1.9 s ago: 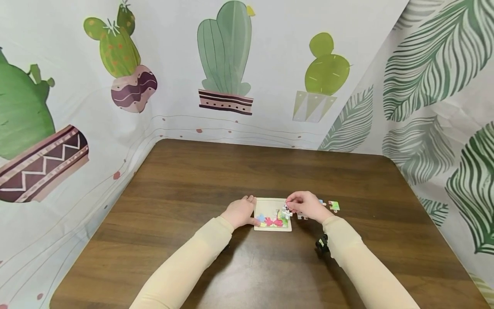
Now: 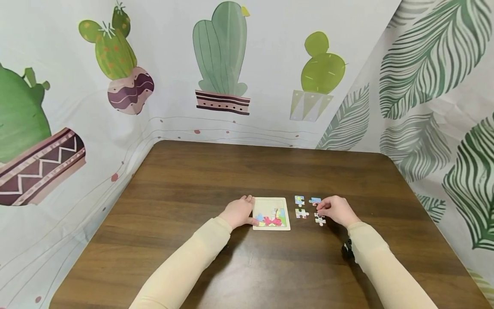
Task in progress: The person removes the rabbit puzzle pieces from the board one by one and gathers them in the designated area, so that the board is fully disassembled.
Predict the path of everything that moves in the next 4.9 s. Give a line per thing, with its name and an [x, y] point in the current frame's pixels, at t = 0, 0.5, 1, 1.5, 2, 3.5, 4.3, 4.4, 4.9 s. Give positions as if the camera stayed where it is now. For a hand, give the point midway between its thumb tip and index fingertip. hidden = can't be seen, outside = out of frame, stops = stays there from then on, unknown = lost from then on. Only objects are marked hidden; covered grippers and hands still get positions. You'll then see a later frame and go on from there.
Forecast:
blue, yellow and white edge puzzle piece: [279, 212] [279, 212] [279, 212] [279, 212] [278, 213] [279, 212] [280, 212] [280, 212] [294, 211]
right hand: [319, 213] [314, 210] [295, 208] [277, 210] [274, 213] [277, 215] [278, 214] [278, 212] [290, 206]

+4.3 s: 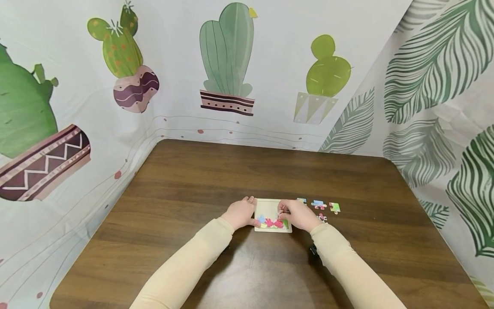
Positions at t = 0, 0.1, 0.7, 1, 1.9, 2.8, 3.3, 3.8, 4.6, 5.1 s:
blue, yellow and white edge puzzle piece: [283, 214] [283, 214] [296, 213] [304, 214] [334, 221] [341, 223] stops
right hand: [281, 216] [280, 214] [292, 207] [304, 209] [334, 216] [341, 221] [331, 214] [308, 212] [272, 217] [262, 222]

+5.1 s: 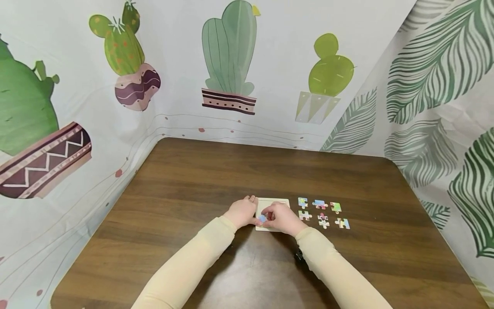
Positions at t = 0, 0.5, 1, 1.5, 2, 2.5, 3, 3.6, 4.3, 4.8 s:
blue and yellow corner puzzle piece: [263, 220] [263, 220] [264, 220] [277, 219] [294, 225] [306, 230] stops
right hand: [263, 221] [265, 221] [267, 216] [280, 215] [296, 220] [307, 225] [307, 227] [296, 222] [276, 222] [272, 223]

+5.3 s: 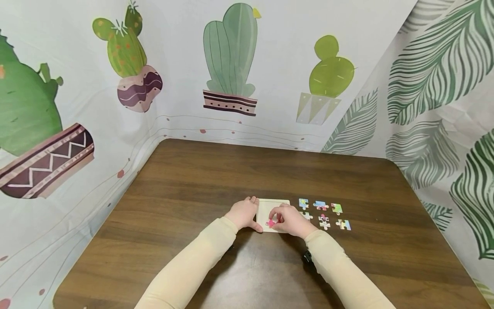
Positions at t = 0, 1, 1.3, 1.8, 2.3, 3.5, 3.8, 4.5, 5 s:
red edge puzzle piece: [272, 223] [275, 223] [277, 222] [289, 224] [307, 227] [327, 239] stops
right hand: [273, 224] [276, 219] [278, 219] [291, 220] [307, 223] [328, 236] [326, 232] [293, 220] [284, 223]

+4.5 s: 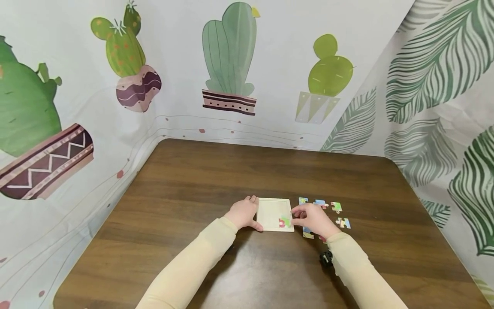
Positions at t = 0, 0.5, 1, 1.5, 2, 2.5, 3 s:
green and red corner puzzle piece: [285, 222] [285, 222] [285, 221] [288, 221] [301, 223] [319, 226] hidden
right hand: [293, 219] [284, 222] [285, 221] [289, 217] [303, 218] [321, 222] unknown

